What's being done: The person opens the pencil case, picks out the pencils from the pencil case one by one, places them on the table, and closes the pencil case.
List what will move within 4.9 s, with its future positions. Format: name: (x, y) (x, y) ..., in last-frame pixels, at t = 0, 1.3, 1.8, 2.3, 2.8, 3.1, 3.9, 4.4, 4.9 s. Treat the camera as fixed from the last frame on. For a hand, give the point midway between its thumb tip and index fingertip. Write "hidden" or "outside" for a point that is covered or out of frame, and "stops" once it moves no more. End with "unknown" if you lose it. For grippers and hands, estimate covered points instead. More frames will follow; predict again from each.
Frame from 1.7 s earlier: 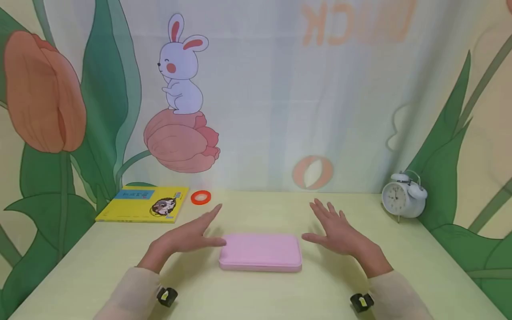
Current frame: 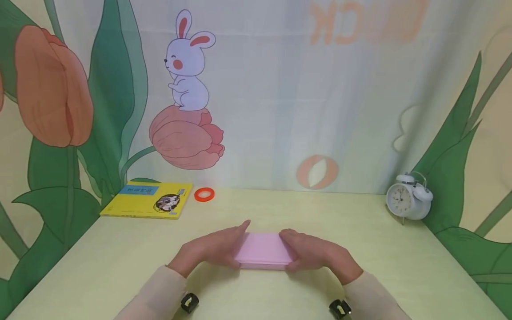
left hand: (247, 236) (250, 236) (250, 238) (250, 236) (252, 241) (252, 240) (239, 235) (237, 231) (233, 226)
right hand: (281, 247) (281, 246) (281, 246) (282, 248) (281, 245) (282, 246) (283, 241) (283, 231) (285, 215)

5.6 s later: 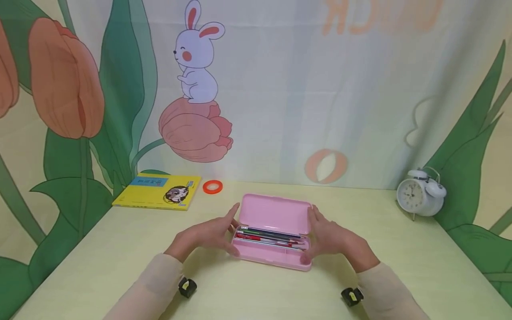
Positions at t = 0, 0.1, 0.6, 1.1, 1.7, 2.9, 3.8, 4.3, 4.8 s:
left hand: (243, 222) (243, 223) (245, 226) (245, 228) (246, 228) (246, 234) stops
right hand: (301, 225) (300, 224) (301, 229) (301, 234) (300, 237) (298, 230) (287, 239) (284, 237) (283, 237)

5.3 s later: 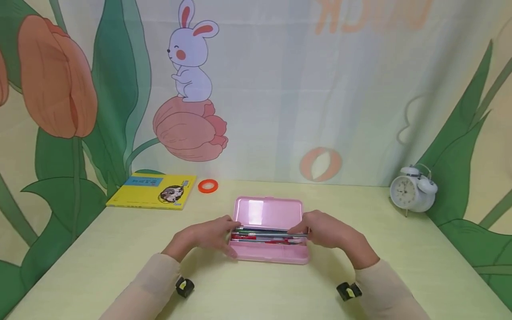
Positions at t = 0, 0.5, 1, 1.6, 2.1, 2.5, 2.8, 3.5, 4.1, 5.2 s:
light blue pencil: (276, 235) (304, 233) (320, 231) (339, 236) stops
right hand: (297, 228) (318, 228) (331, 230) (352, 234) (350, 232) (347, 231) (347, 231) (347, 231) (332, 219) (278, 229)

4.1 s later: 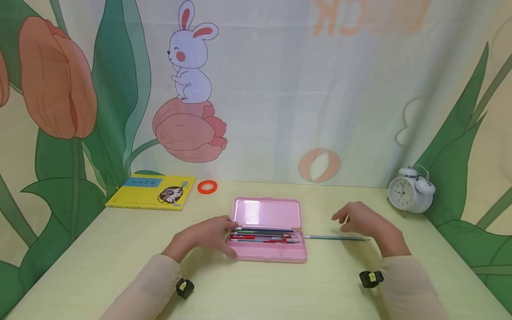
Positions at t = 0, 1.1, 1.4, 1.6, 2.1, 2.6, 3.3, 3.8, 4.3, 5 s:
black pencil: (262, 234) (262, 234) (262, 234) (262, 234) (262, 234) (261, 232) (261, 232) (261, 233) (269, 234) (342, 232)
right hand: (330, 220) (276, 230) (275, 226) (274, 226) (270, 227) (265, 225) (265, 225) (265, 226) (272, 228) (347, 228)

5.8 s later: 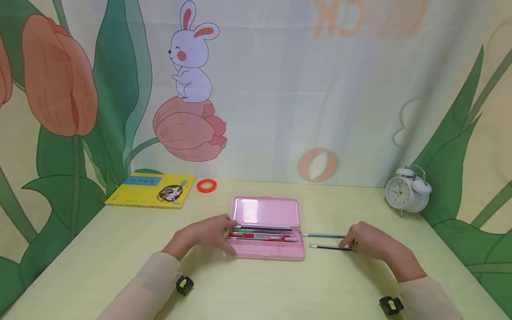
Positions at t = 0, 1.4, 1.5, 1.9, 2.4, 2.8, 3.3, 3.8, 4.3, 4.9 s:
black pencil: (336, 248) (332, 239) (332, 239) (333, 237) (333, 237) (335, 236) (341, 233) stops
right hand: (338, 241) (335, 234) (335, 234) (336, 233) (332, 232) (332, 231) (327, 232) (292, 226) (275, 220) (267, 223)

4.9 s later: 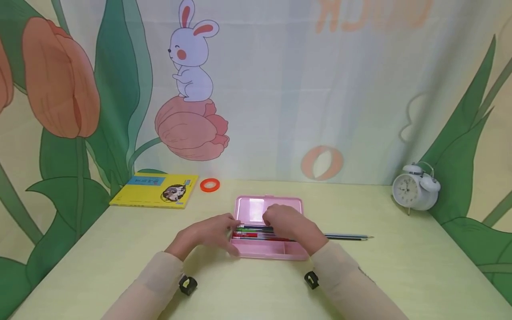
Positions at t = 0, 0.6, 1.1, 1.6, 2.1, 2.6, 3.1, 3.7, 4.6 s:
dark blue pencil: (265, 227) (261, 226) (263, 225) (272, 219) (275, 222) (278, 224) (281, 221) (312, 227) (338, 244)
right hand: (270, 223) (267, 221) (269, 222) (279, 222) (278, 221) (282, 221) (284, 218) (313, 222) (337, 240)

